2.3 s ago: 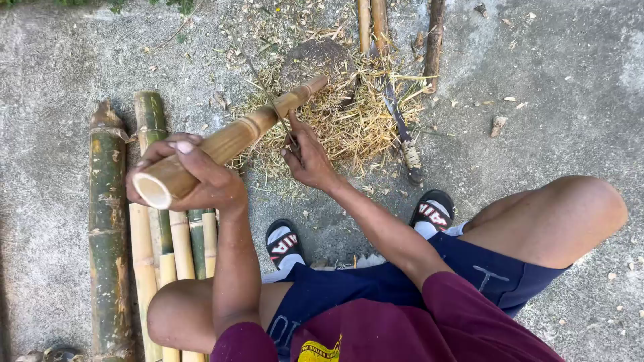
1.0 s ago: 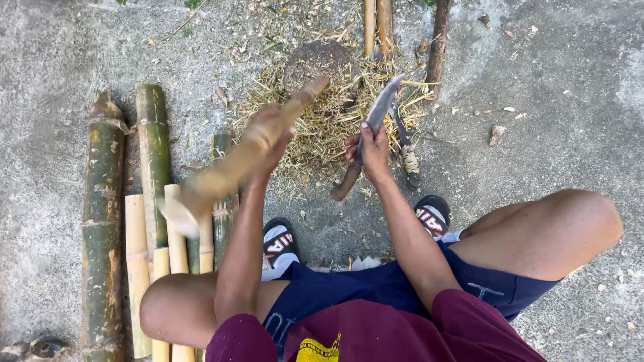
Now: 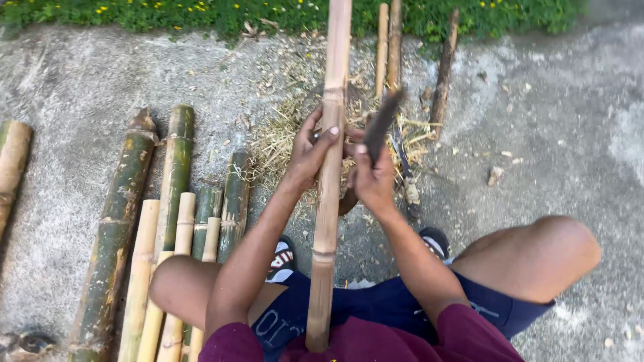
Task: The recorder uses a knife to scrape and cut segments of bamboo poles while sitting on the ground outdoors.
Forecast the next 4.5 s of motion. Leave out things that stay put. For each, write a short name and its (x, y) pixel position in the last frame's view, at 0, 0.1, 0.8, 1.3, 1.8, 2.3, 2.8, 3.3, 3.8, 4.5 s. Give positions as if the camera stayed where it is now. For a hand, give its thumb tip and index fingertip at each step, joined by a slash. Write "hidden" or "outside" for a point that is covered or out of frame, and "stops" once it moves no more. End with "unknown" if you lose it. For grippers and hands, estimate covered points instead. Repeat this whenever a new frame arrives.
pale scraped bamboo pole: (330, 171) (328, 163) (322, 164) (320, 161) (319, 160) (314, 160) (322, 163) stops
long knife with wooden handle: (370, 149) (396, 146) (417, 88) (475, 83) (410, 130) (378, 254) (356, 102) (370, 64) (364, 90) (370, 78)
left hand: (335, 129)/(323, 105) (328, 119)/(336, 100) (334, 117)/(341, 101) (336, 118)/(343, 97) (329, 112)/(336, 98) (324, 111)/(331, 99) (339, 121)/(339, 107) (338, 124)/(339, 105) stops
right hand: (353, 148)/(352, 135) (389, 137)/(384, 120) (397, 81)/(391, 68) (374, 59)/(393, 48) (386, 61)/(384, 75) (380, 255)/(363, 241) (370, 106)/(374, 93) (382, 72)/(389, 76) (386, 79)/(390, 79) (390, 66)/(394, 67)

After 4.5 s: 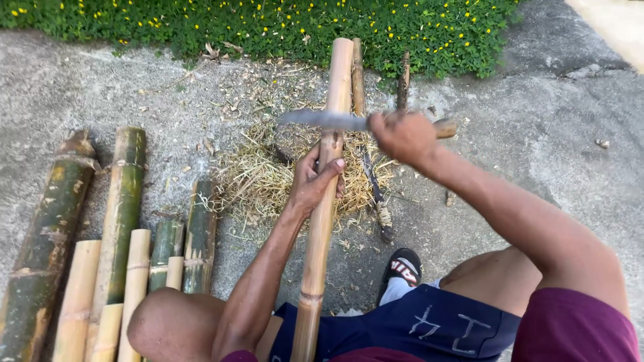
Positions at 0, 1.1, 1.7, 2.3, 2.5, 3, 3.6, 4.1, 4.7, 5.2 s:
long knife with wooden handle: (367, 124) (402, 72) (417, 131) (457, 145) (461, 144) (463, 146) (457, 157) (454, 149) (454, 156) (448, 138)
right hand: (386, 116)/(390, 117) (405, 79)/(416, 78) (390, 131)/(392, 120) (386, 135)/(404, 127) (390, 139)/(406, 128) (391, 137)/(411, 130) (388, 151)/(405, 141) (388, 136)/(406, 129) (389, 152)/(404, 141) (387, 124)/(408, 122)

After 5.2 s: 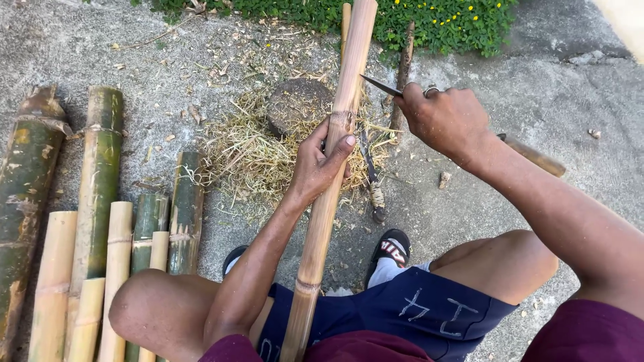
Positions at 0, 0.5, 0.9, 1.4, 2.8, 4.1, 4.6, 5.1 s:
long knife with wooden handle: (461, 123) (462, 136) (463, 136) (457, 132) (460, 144) (456, 146) (458, 134) (462, 125)
right hand: (398, 103)/(420, 101) (396, 121)/(418, 117) (394, 127)/(411, 119) (394, 120)/(414, 114) (392, 139)/(409, 126) (392, 136)/(409, 128) (393, 119)/(415, 113) (398, 109)/(420, 104)

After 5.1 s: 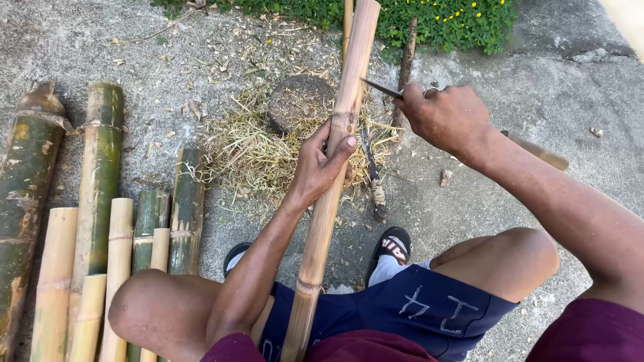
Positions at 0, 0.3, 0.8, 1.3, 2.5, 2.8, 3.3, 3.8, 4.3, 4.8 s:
long knife with wooden handle: (463, 122) (460, 133) (459, 140) (462, 136) (464, 139) (460, 136) (465, 133) (463, 143) (457, 137) (455, 149)
right hand: (399, 106)/(420, 101) (395, 123)/(415, 114) (396, 131)/(410, 123) (394, 128)/(412, 117) (394, 130)/(412, 123) (393, 124)/(412, 117) (397, 120)/(417, 113) (394, 132)/(412, 122) (392, 127)/(410, 119) (392, 144)/(410, 134)

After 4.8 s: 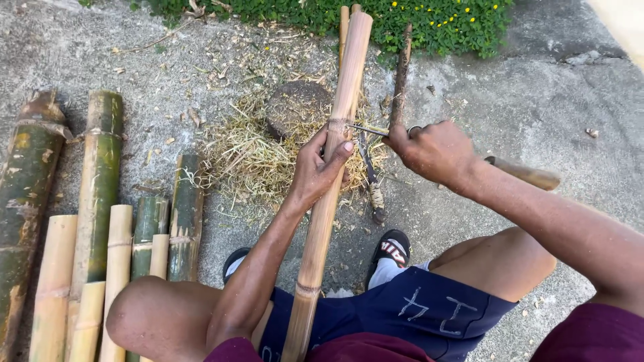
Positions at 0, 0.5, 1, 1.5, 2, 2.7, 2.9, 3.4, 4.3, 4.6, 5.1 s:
pale scraped bamboo pole: (327, 191) (328, 192) (327, 191) (330, 190) (325, 190) (302, 231) (305, 213) (299, 192) (284, 149) (281, 153) (277, 158)
long knife with wooden handle: (453, 153) (457, 148) (457, 154) (458, 132) (452, 152) (402, 202) (398, 205) (381, 203) (356, 177) (349, 173) (344, 171)
left hand: (349, 148)/(345, 130) (351, 148)/(342, 126) (349, 147)/(347, 134) (352, 149)/(347, 129) (346, 148)/(341, 130) (313, 218)/(306, 210) (300, 201)/(310, 203) (305, 204)/(301, 203) (274, 201)/(283, 202) (279, 205)/(264, 191) (268, 210)/(261, 199)
right hand: (390, 148)/(408, 138) (391, 134)/(409, 126) (388, 150)/(407, 140) (395, 117)/(415, 111) (393, 147)/(402, 137) (393, 176)/(394, 176) (391, 179)/(391, 181) (368, 187)/(370, 189) (315, 160)/(317, 166) (304, 158)/(307, 160) (300, 157)/(305, 158)

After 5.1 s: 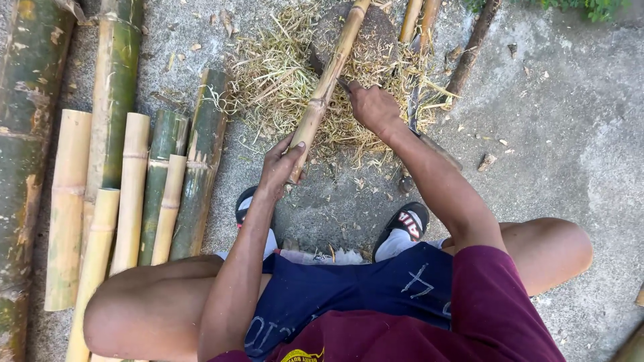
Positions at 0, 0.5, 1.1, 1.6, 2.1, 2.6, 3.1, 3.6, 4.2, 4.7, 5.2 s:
pale scraped bamboo pole: (324, 88) (284, 67) (298, 91) (334, 110) (333, 111) (330, 113) (329, 112) (334, 108) (329, 113) (341, 110) (323, 107)
long knife with wooden handle: (397, 121) (344, 226) (367, 166) (345, 138) (335, 125) (356, 120) (334, 124) (348, 116) (363, 110) (363, 107) (332, 127)
left hand: (302, 148)/(296, 132) (252, 122)/(223, 89) (221, 115)/(171, 104) (251, 145)/(227, 113) (243, 138)/(218, 119) (235, 145)/(210, 125) (233, 144)/(210, 122) (243, 146)/(217, 124) (237, 144)/(213, 122) (257, 153)/(232, 128) (226, 139)/(202, 115)
right hand: (351, 93)/(355, 93) (337, 163)/(332, 173) (365, 190)/(360, 178) (349, 154)/(351, 137) (342, 138)/(342, 137) (360, 127)/(349, 119) (345, 136)/(343, 138) (361, 134)/(357, 138) (368, 126)/(361, 131) (368, 124)/(364, 133) (349, 136)/(346, 140)

